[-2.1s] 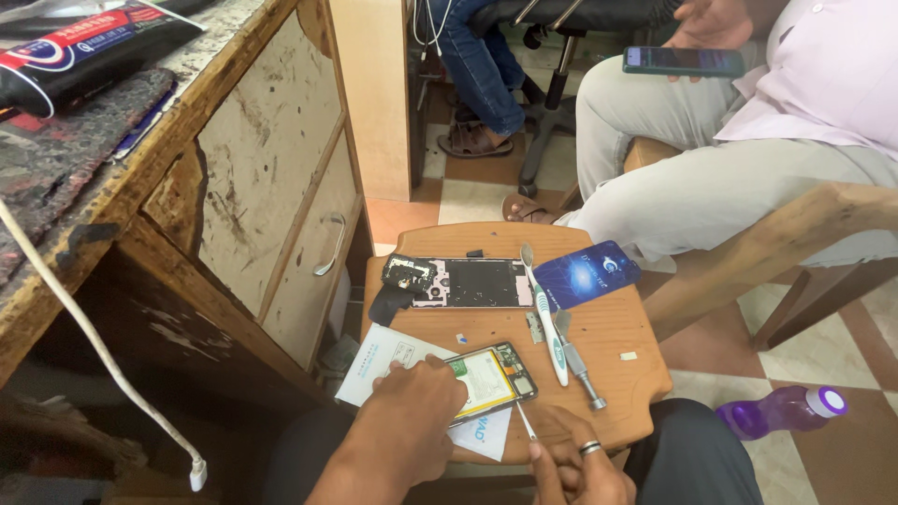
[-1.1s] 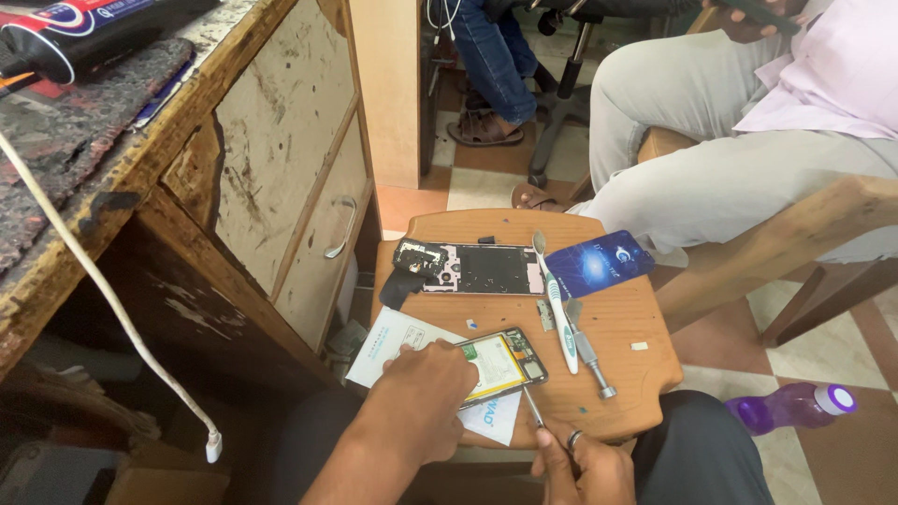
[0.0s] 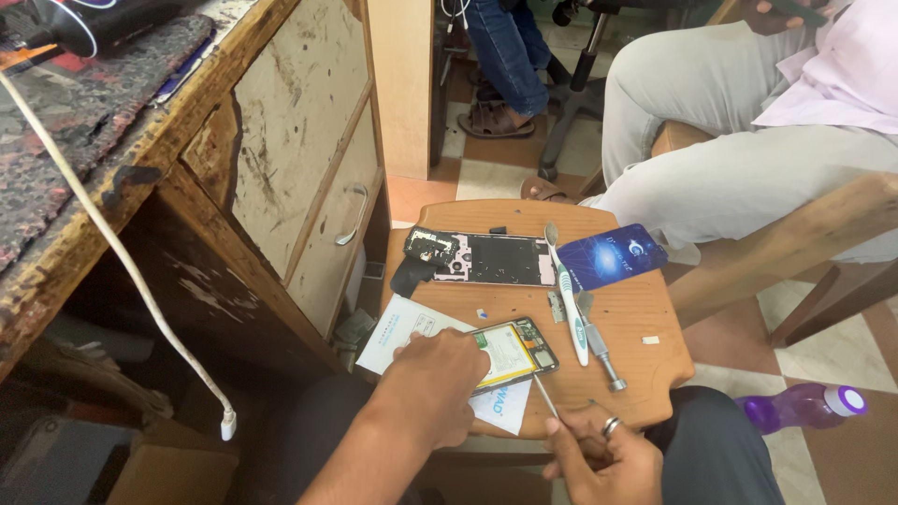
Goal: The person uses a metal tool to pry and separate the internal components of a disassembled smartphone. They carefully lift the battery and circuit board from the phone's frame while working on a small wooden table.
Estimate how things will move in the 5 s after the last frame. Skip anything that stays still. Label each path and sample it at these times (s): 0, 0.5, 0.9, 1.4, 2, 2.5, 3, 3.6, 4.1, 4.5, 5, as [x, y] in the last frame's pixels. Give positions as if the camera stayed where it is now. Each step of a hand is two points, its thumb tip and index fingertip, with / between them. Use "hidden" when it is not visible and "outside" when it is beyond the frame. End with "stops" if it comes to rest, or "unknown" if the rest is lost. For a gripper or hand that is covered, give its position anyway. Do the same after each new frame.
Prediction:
right hand: [553, 421]/[550, 416] [551, 428]/[556, 424] [554, 422]/[554, 397] [548, 424]/[553, 400] [550, 431]/[554, 419] [546, 428]/[556, 413] [545, 432]/[559, 412] [551, 425]/[550, 416] [550, 427]/[558, 410] [547, 421]/[540, 428] [552, 422]/[553, 414]

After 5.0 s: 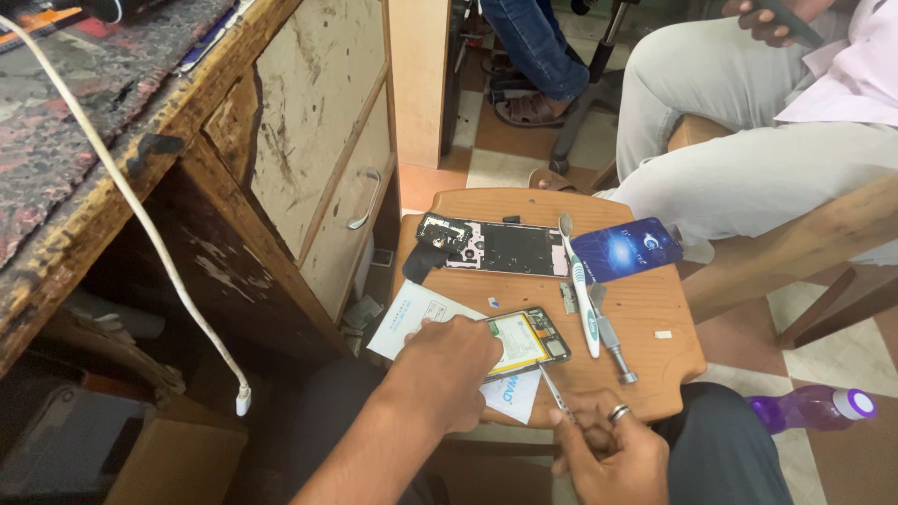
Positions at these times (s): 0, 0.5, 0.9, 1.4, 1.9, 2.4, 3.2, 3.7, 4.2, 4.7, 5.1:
right hand: [559, 413]/[560, 406] [554, 417]/[564, 418] [566, 406]/[559, 402] [551, 418]/[554, 408] [564, 416]/[559, 402] [551, 414]/[545, 410] [550, 414]/[547, 384] [553, 409]/[548, 401] [544, 413]/[543, 410] [540, 410]/[553, 380] [550, 407]/[546, 395]

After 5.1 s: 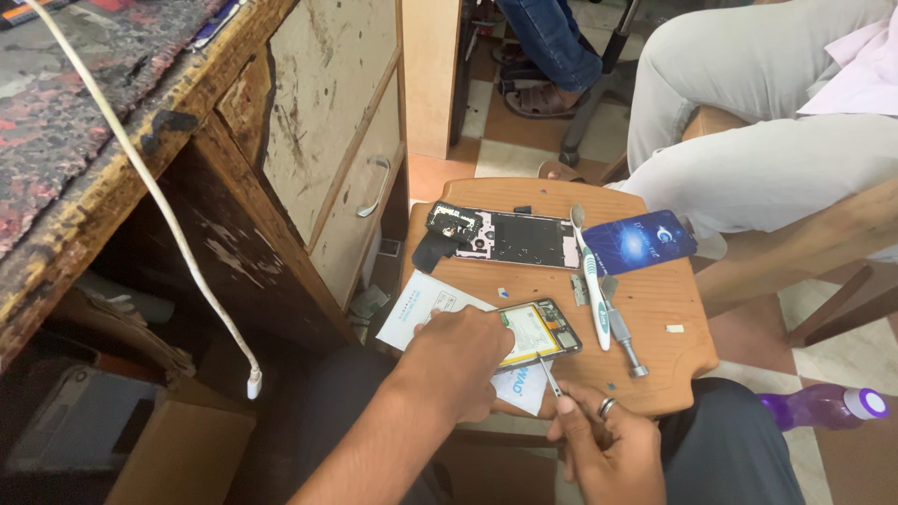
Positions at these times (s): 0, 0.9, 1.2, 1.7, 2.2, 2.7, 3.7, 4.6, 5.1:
right hand: [561, 400]/[556, 388] [556, 407]/[554, 389] [561, 402]/[546, 389] [556, 408]/[550, 392] [551, 406]/[549, 399] [553, 403]/[559, 386] [553, 404]/[545, 391] [548, 414]/[552, 395] [541, 412]/[553, 385]

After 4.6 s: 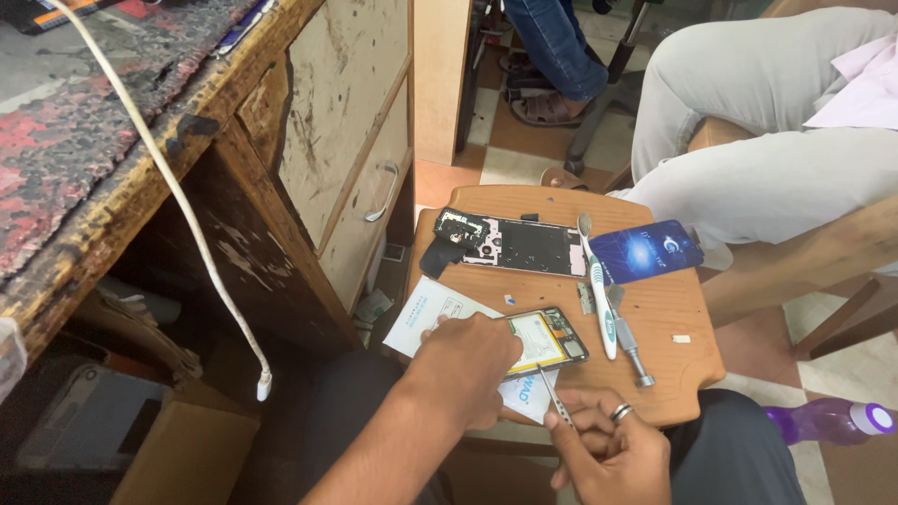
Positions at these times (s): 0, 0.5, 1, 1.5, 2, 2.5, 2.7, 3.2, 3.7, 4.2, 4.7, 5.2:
perforated metal tweezers: [558, 404] [555, 408] [570, 397] [561, 417] [630, 496] outside outside [654, 483] [648, 451] [642, 414] [652, 390] [664, 418]
left hand: [472, 399]/[485, 372] [473, 401]/[487, 373] [476, 403]/[487, 372] [526, 411]/[531, 383] [631, 494]/[605, 485] outside outside outside [664, 504]/outside [646, 430]/[595, 415] [633, 388]/[589, 396] [642, 429]/[596, 419]
right hand: [554, 420]/[557, 401] [545, 419]/[559, 391] [571, 409]/[565, 388] [573, 432]/[566, 410] [631, 493]/[623, 475] [647, 475]/[637, 456] [651, 478]/[640, 459] [661, 482]/[647, 461] [654, 473]/[638, 450] [650, 437]/[631, 401] [701, 434]/[673, 378] [660, 429]/[659, 410]

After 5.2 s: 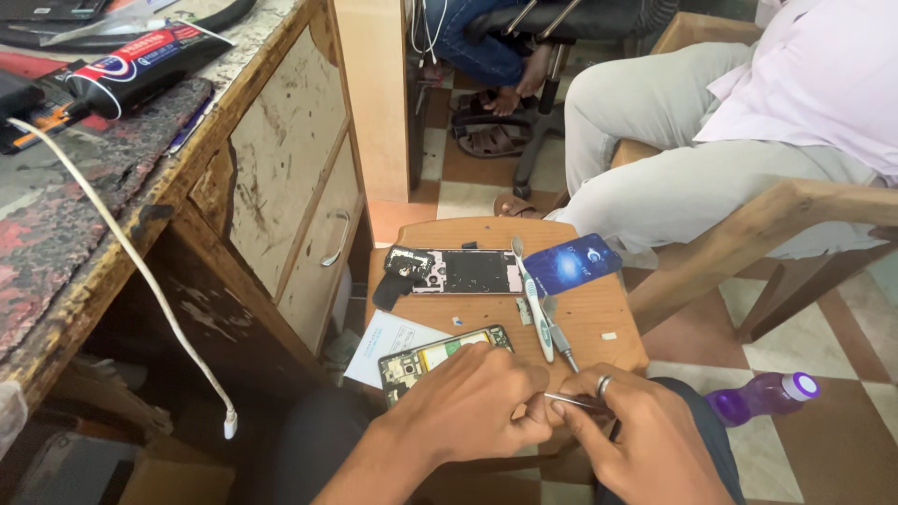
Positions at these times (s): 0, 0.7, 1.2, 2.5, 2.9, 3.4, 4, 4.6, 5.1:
perforated metal tweezers: [570, 401] [562, 397] [598, 366] hidden hidden hidden hidden hidden [563, 355]
left hand: [543, 411]/[510, 409] [549, 410]/[488, 404] [447, 327]/[447, 323] [391, 368]/[439, 330] [393, 367]/[437, 329] [392, 366]/[435, 329] [394, 378]/[438, 327] [405, 357]/[446, 322] [398, 387]/[428, 316]
right hand: [573, 412]/[574, 397] [566, 408]/[588, 427] [607, 384]/[612, 366] [484, 393]/[494, 399] [500, 413]/[474, 387] [502, 411]/[471, 386] [513, 411]/[477, 386] [490, 406]/[460, 380] [545, 340]/[573, 352]

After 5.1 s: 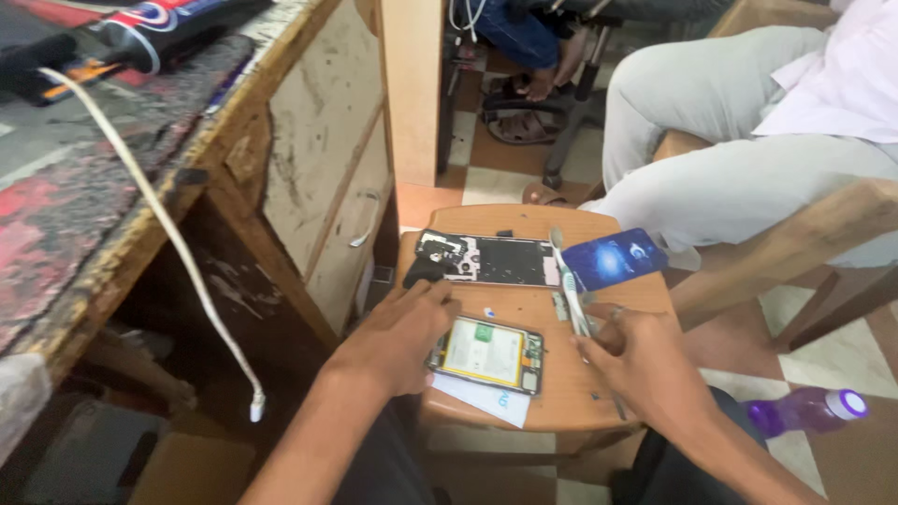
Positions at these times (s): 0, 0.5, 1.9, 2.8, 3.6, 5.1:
opened smartphone with yellow-edged battery: [474, 352] [479, 350] [532, 279] [583, 354] [532, 296] [533, 290]
perforated metal tweezers: [598, 358] [580, 373] [600, 384] [624, 368] [605, 396] hidden
left hand: [421, 381]/[456, 308] [424, 381]/[449, 293] [537, 291]/[549, 264] [580, 374]/[590, 346] [532, 304]/[545, 282] [545, 307]/[555, 281]
right hand: [579, 340]/[608, 356] [570, 361]/[574, 322] [592, 343]/[587, 323] [612, 332]/[612, 319] [594, 352]/[587, 346] [582, 365]/[591, 346]

